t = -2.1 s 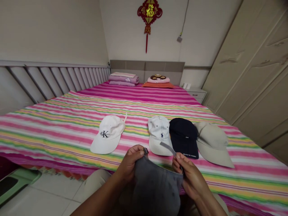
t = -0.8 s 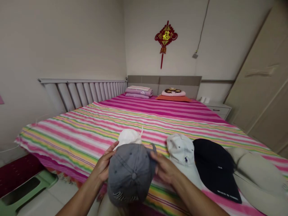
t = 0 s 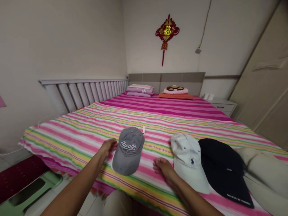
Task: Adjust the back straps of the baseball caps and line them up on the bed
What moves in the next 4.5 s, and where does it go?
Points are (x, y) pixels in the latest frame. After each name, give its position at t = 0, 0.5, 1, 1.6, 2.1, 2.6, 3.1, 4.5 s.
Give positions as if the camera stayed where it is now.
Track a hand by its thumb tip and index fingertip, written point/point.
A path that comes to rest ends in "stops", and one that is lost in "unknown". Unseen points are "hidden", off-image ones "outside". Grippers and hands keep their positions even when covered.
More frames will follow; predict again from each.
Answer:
pale Polo baseball cap: (189, 161) (189, 161) (188, 182) outside outside outside outside (129, 147)
left hand: (117, 139)/(117, 139) (137, 182)/(137, 171) (163, 153)/(171, 155) outside outside outside (208, 187)/(204, 191) (124, 125)/(123, 125)
right hand: (154, 157)/(154, 160) (205, 187)/(206, 189) outside/(208, 210) outside outside outside outside/(252, 215) (147, 137)/(145, 137)

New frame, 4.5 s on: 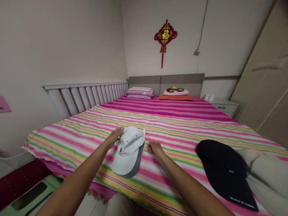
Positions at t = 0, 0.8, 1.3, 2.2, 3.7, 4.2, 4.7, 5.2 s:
navy baseball cap: (224, 170) (224, 170) (203, 157) outside outside (185, 177) (188, 180) (199, 191)
left hand: (124, 127)/(123, 127) (131, 184)/(130, 170) (165, 167)/(173, 171) (212, 215)/(211, 202) unknown
right hand: (147, 139)/(145, 139) (256, 202)/(266, 209) (229, 192)/(228, 188) (242, 212)/outside outside (208, 166)/(210, 167) (209, 192)/(211, 195) (214, 193)/(210, 188)

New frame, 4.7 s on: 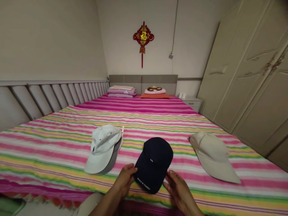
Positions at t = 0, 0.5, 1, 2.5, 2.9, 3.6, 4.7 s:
navy baseball cap: (154, 164) (159, 170) (135, 145) (105, 143) (103, 145) stops
beige baseball cap: (214, 155) (214, 155) (214, 155) (214, 155) (205, 151) (171, 197) (176, 215)
left hand: (139, 169)/(137, 165) (146, 177)/(146, 169) (118, 159)/(118, 148) (105, 161)/(98, 151) (119, 170)/(117, 162) (159, 169)/(164, 163) (173, 184)/(171, 183)
right hand: (169, 170)/(171, 172) (172, 169)/(170, 167) (174, 175)/(170, 175) (230, 180)/(236, 180) (209, 171)/(215, 169) unknown

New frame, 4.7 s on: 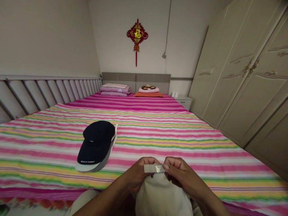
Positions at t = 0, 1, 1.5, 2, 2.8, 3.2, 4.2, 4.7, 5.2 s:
beige baseball cap: (163, 194) (153, 177) (145, 168) (142, 174) (149, 166) (147, 165) (96, 141) (96, 143) (95, 144)
left hand: (161, 170)/(160, 170) (145, 137)/(149, 145) (129, 137)/(130, 138) (135, 151)/(136, 149) (132, 168)/(136, 161) (132, 175)/(135, 166) (79, 151)/(82, 147) (82, 149)/(74, 146) unknown
right hand: (163, 164)/(169, 174) (175, 135)/(176, 138) unknown

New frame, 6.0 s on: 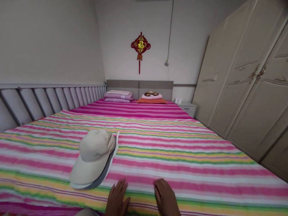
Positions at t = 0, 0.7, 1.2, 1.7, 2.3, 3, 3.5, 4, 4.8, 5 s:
gray Always baseball cap: (102, 176) (102, 176) (102, 176) (101, 177) (103, 171) (110, 178) stops
beige baseball cap: (93, 155) (93, 155) (93, 155) (94, 155) (94, 150) (104, 155) stops
left hand: (126, 197)/(128, 184) outside/(130, 204) outside/(127, 211) (81, 188)/(82, 188) (87, 170)/(86, 164) (94, 177)/(93, 170) (101, 192)/(102, 187) (127, 187)/(133, 208) (133, 164)/(138, 187) (132, 168)/(131, 179)
right hand: (157, 188)/(153, 186) (162, 212)/(152, 198) (162, 215)/(152, 203) outside/(151, 206) outside/(151, 206) outside/(152, 206) outside/(152, 213) (166, 188)/(166, 203) (179, 174)/(170, 186) (159, 190)/(159, 184)

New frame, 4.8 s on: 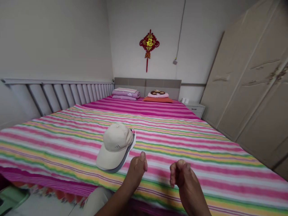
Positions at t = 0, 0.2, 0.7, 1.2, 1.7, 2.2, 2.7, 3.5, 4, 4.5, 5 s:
beige baseball cap: (115, 145) (115, 145) (115, 145) (115, 144) (131, 133) (166, 181) (176, 189) (173, 199) (164, 203) (150, 209) (150, 209)
left hand: (142, 151)/(146, 170) (140, 155)/(139, 164) (101, 165)/(98, 164) (101, 161)/(100, 160) (119, 159)/(116, 149) (143, 189)/(144, 181) (150, 179)/(154, 156) (149, 172)/(153, 167) (147, 169)/(147, 165) (149, 176)/(156, 168) (154, 171)/(156, 162)
right hand: (182, 161)/(174, 171) (163, 175)/(163, 170) (150, 183)/(152, 186) (152, 189)/(153, 192) (156, 181)/(155, 183) (190, 164)/(180, 156) (202, 180)/(194, 175) (197, 201)/(189, 181) (196, 201)/(182, 191) (189, 174)/(180, 174) (184, 174)/(178, 180)

